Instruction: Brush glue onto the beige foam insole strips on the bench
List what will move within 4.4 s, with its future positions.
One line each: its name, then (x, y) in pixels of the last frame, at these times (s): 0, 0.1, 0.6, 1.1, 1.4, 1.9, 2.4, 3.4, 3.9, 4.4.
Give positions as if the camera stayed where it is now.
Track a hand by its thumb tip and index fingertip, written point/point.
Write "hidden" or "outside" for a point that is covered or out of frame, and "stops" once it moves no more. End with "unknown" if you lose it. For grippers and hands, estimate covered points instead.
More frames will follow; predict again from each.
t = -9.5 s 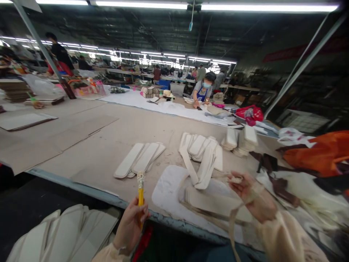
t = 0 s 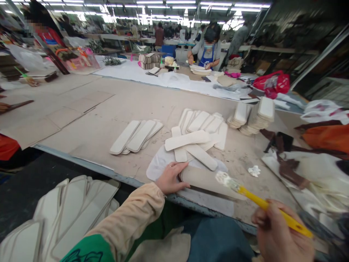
yellow-handled glue brush: (262, 204) (233, 191) (209, 181) (250, 196) (269, 204) (211, 187) (246, 201) (287, 209) (298, 203) (311, 196)
left hand: (190, 188)/(189, 163) (190, 188)/(188, 162) (189, 189)/(187, 161) (188, 186)/(187, 161) (188, 186)/(188, 162) (189, 188)/(187, 161) (188, 185)/(187, 161) (188, 185)/(188, 163) (173, 154)/(171, 142) (170, 146)/(170, 146)
right hand: (273, 208)/(270, 205) (241, 193)/(239, 190) (213, 179)/(213, 181) (254, 194)/(254, 196) (273, 202)/(275, 206) (215, 185)/(215, 186) (252, 199)/(251, 201) (296, 210)/(294, 210) unknown

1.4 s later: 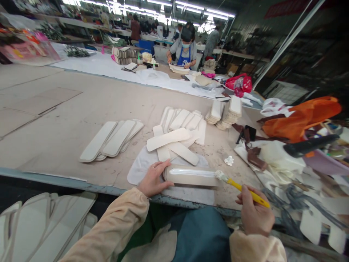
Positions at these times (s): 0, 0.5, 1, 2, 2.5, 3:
yellow-handled glue brush: (241, 188) (194, 182) (224, 189) (254, 190) (262, 183) (269, 177)
left hand: (173, 184)/(171, 161) (174, 187)/(171, 160) (173, 183)/(171, 160) (173, 183)/(171, 162) (156, 154)/(153, 142) (153, 146)/(153, 146)
right hand: (244, 186)/(246, 189) (197, 180)/(197, 180) (229, 187)/(228, 188) (260, 189)/(259, 190) unknown

